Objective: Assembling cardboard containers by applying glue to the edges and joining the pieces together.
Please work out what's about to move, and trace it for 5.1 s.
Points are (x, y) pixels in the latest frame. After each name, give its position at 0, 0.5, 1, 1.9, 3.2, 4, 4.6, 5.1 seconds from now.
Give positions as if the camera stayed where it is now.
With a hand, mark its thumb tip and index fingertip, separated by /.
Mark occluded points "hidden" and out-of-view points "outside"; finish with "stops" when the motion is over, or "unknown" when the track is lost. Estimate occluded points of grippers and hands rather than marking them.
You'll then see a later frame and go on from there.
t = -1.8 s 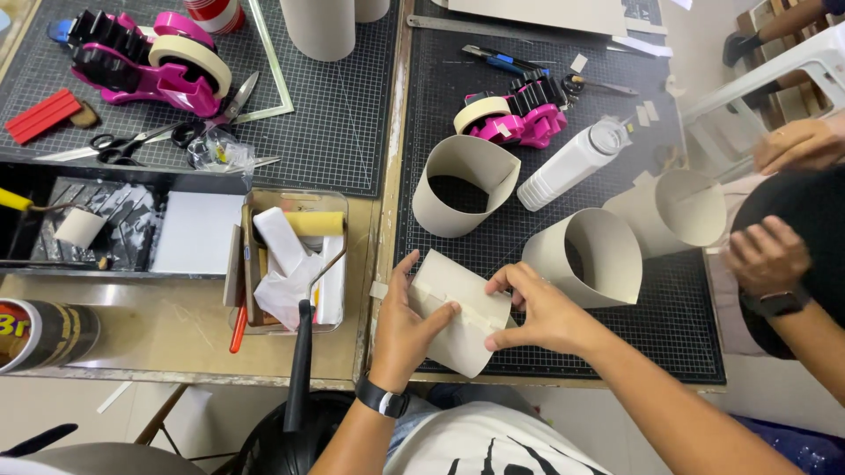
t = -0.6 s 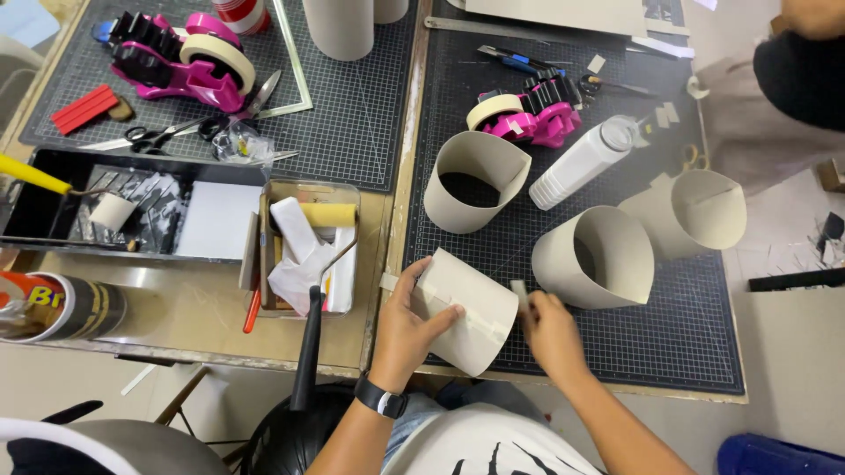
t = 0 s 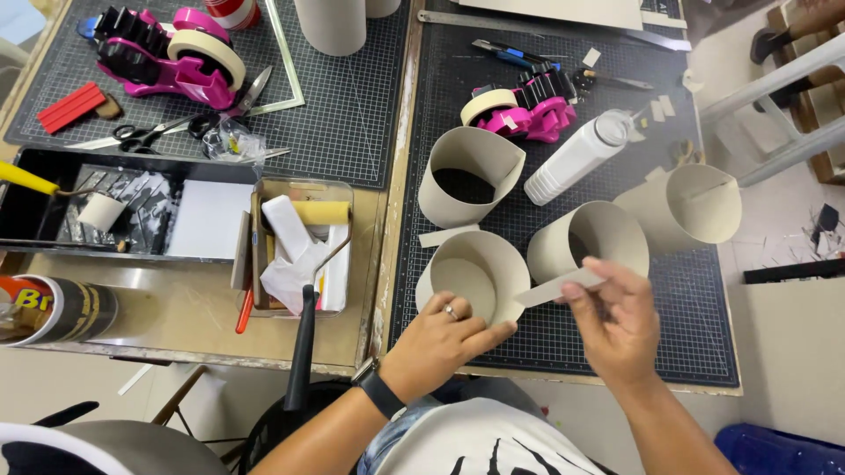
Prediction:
round cardboard container with base: (473, 280) (465, 279) (464, 278) (465, 281) (475, 287) (392, 295) (441, 325) (439, 323)
narrow cardboard strip: (448, 235) (448, 235) (448, 235) (448, 235) (448, 235) (448, 235) (460, 247) (425, 308)
left hand: (480, 330)/(512, 322) (466, 327)/(484, 314) (462, 328)/(472, 301) (465, 317)/(474, 307) (473, 332)/(453, 336) (423, 342)/(413, 346) (438, 328)/(423, 328) (420, 308)/(415, 302)
right hand: (568, 293)/(590, 265) (494, 309)/(490, 303) (477, 322)/(475, 331) (476, 359)/(470, 343) (473, 340)/(482, 334) (485, 256)/(486, 255) (471, 260)/(474, 257) (440, 324)/(433, 300)

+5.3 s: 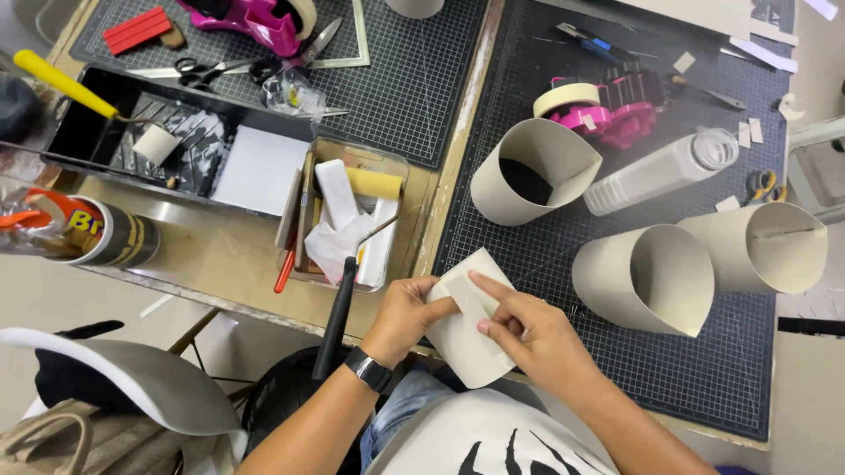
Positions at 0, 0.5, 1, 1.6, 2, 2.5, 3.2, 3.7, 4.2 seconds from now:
narrow cardboard strip: (470, 305) (471, 308) (472, 312) (470, 314) (469, 315) (468, 315) (472, 320) (478, 329) (477, 328)
right hand: (483, 327)/(470, 283) (486, 320)/(467, 281) (483, 319)/(457, 285) (479, 319)/(451, 289) (477, 321)/(451, 290) (480, 319)/(453, 289) (474, 327)/(454, 293) (476, 329)/(459, 278) (478, 334)/(457, 282)

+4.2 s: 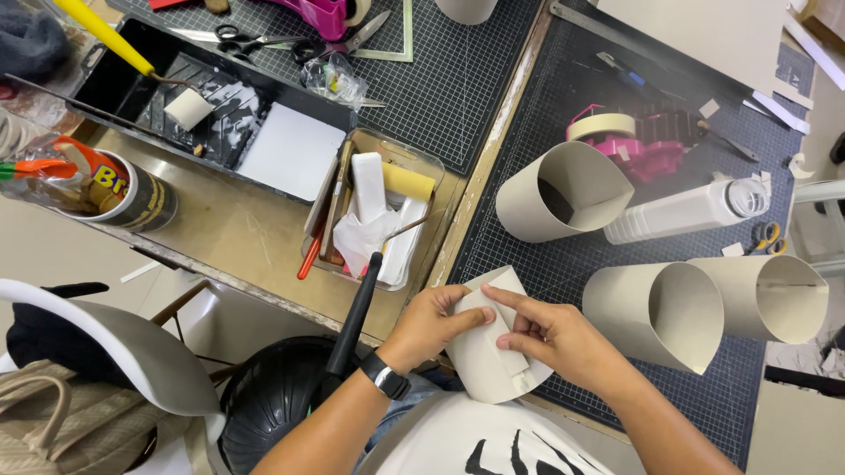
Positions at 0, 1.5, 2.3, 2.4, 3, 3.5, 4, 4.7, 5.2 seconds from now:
round cardboard container with base: (498, 335) (505, 340) (507, 340) (508, 342) (532, 349) stops
narrow cardboard strip: (503, 338) (508, 344) (504, 343) (505, 345) (539, 377) (538, 393) stops
black binder clip: hidden hidden hidden hidden (586, 323) (556, 337) (560, 341) (570, 346) (569, 346)
left hand: (491, 313)/(480, 319) (490, 316)/(485, 311) (497, 321)/(488, 316) (495, 321)/(488, 316) (537, 366)/(530, 358) (546, 390)/(508, 376) (548, 388)/(525, 368) (551, 383)/(529, 374) (550, 388)/(540, 368)
right hand: (501, 345)/(485, 289) (497, 332)/(483, 282) (567, 340)/(596, 343) (569, 336)/(595, 340) (584, 334)/(580, 318) (556, 347)/(556, 336) (560, 352)/(561, 341) (570, 364)/(574, 331) (577, 357)/(562, 321)

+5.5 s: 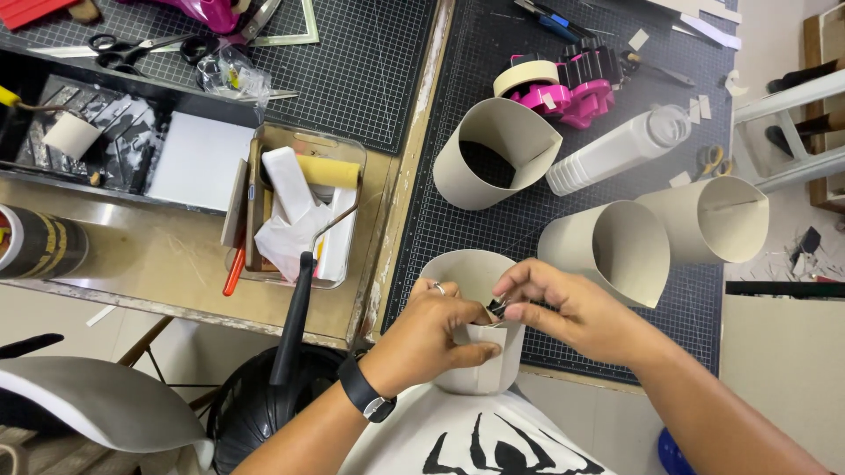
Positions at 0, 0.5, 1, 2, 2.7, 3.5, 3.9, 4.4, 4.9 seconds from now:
black binder clip: (496, 307) (502, 303) (502, 300) (500, 299) (500, 317) (496, 327) (500, 334) (495, 334) (489, 327)
left hand: (499, 357)/(488, 334) (500, 357)/(496, 333) (500, 357)/(494, 332) (497, 358)/(490, 334) (500, 355)/(474, 347) (502, 356)/(485, 346) (505, 360)/(481, 353) (503, 359)/(487, 349) (498, 354)/(483, 343)
right hand: (512, 307)/(498, 292) (518, 307)/(504, 292) (518, 305)/(507, 292) (514, 308)/(503, 289) (507, 320)/(499, 312) (501, 321)/(494, 326) (505, 326)/(502, 334) (498, 330)/(494, 333) (496, 331)/(486, 319)

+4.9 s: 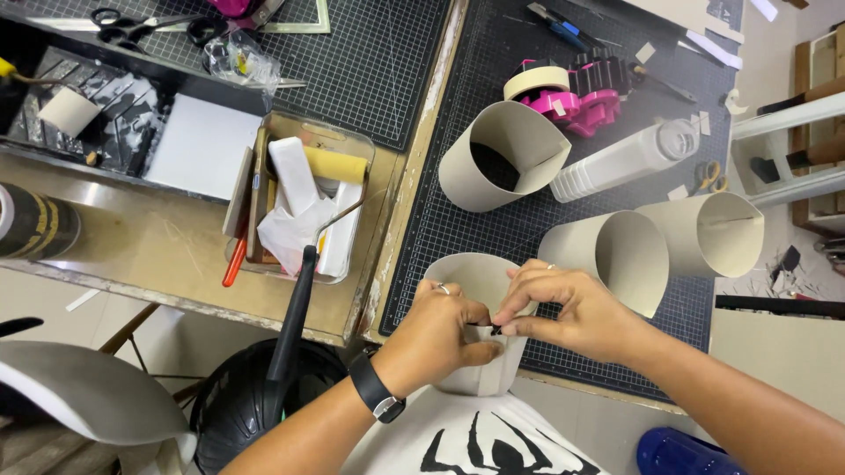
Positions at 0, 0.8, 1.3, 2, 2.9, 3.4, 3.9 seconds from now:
round cardboard container with base: (475, 321) (475, 321) (475, 320) (482, 293) (473, 296) (477, 299) (470, 260)
narrow cardboard strip: (492, 364) (494, 362) (489, 352) (489, 291) (464, 287) (461, 310) hidden
black binder clip: (496, 329) (498, 323) (491, 314) (468, 265) (425, 267) (415, 281) hidden
left hand: (501, 357)/(486, 345) (502, 350)/(483, 340) (493, 339)/(481, 324) (479, 283)/(471, 285) (460, 279)/(445, 250) (450, 304)/(439, 259) (494, 319)/(511, 299)
right hand: (504, 332)/(494, 321) (501, 316)/(495, 315) (493, 310)/(485, 299) (519, 304)/(519, 277) (573, 315)/(572, 278) (594, 318)/(605, 276) (575, 320)/(582, 281)

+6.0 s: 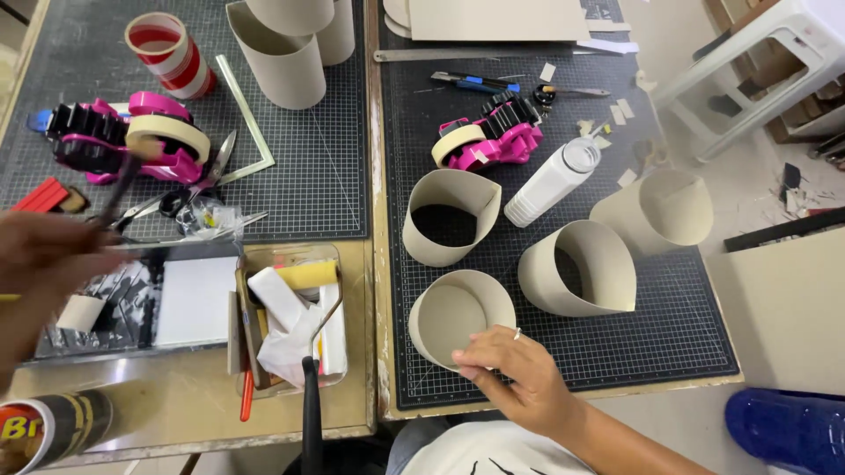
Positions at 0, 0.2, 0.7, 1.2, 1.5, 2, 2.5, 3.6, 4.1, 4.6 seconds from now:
round cardboard container with base: (461, 319) (465, 317) (472, 316) (472, 316) (472, 316) (460, 321) (455, 321) (468, 338) stops
black binder clip: hidden hidden hidden (518, 347) (518, 347) (509, 354) (504, 356) (406, 360) (406, 355) (406, 352)
long thin paintbrush: (114, 201) (346, 251) (599, 250) (694, 118) (655, 120) (727, 103) (682, 131) (606, 275) (564, 290) (553, 303)
left hand: (116, 259)/(97, 228) (386, 292)/(400, 291) (575, 324)/(575, 283) (491, 377)/(426, 281) (496, 385)/(435, 277) (504, 396)/(492, 322) (487, 365)/(490, 359) (419, 355)/(428, 335) (416, 353)/(420, 334) (418, 349)/(411, 331)
right hand: (465, 369)/(458, 362) (455, 368)/(470, 345) (708, 308)/(690, 311) (709, 105)/(676, 115) (662, 107)/(640, 121) (757, 73)/(722, 95) (731, 99)/(699, 123) (639, 274)/(612, 274) (586, 289)/(564, 288) (573, 308)/(554, 310)

